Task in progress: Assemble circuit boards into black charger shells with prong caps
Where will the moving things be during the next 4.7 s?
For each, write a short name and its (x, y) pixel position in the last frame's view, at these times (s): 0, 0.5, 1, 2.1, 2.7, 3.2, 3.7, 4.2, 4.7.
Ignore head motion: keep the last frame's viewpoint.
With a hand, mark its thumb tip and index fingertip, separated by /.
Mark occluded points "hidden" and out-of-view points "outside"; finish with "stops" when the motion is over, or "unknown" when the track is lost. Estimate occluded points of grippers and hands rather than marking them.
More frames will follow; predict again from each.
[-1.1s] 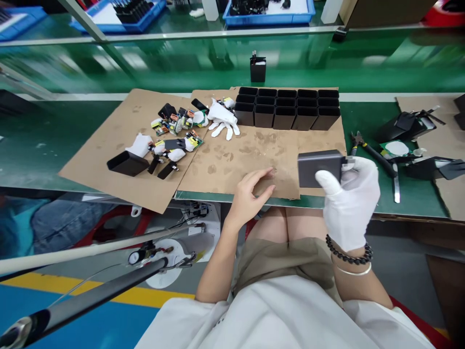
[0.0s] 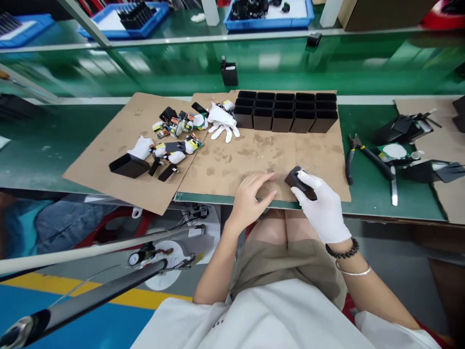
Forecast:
black charger shell with circuit board: (300, 183) (309, 178) (313, 175) (341, 178) (372, 192) (399, 198) (393, 187) (399, 171) (394, 170)
left hand: (275, 190)/(277, 175) (275, 189)/(277, 176) (302, 161)/(313, 159) (273, 173)/(271, 170) (264, 183)/(271, 182) stops
right hand: (296, 186)/(297, 171) (305, 183)/(305, 167) (302, 176)/(303, 163) (328, 176)/(338, 169) (365, 180)/(360, 175) (382, 189)/(377, 177) (380, 184)/(397, 179) (375, 173)/(397, 162) unknown

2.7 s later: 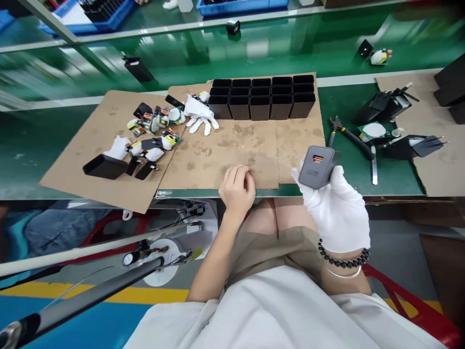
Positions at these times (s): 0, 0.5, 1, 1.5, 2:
black charger shell with circuit board: (318, 167) (333, 168) (344, 161) (371, 149) (366, 148)
right hand: (333, 160)/(328, 156) (346, 166)/(342, 156) (349, 163)/(366, 157) (355, 154)/(375, 142) unknown

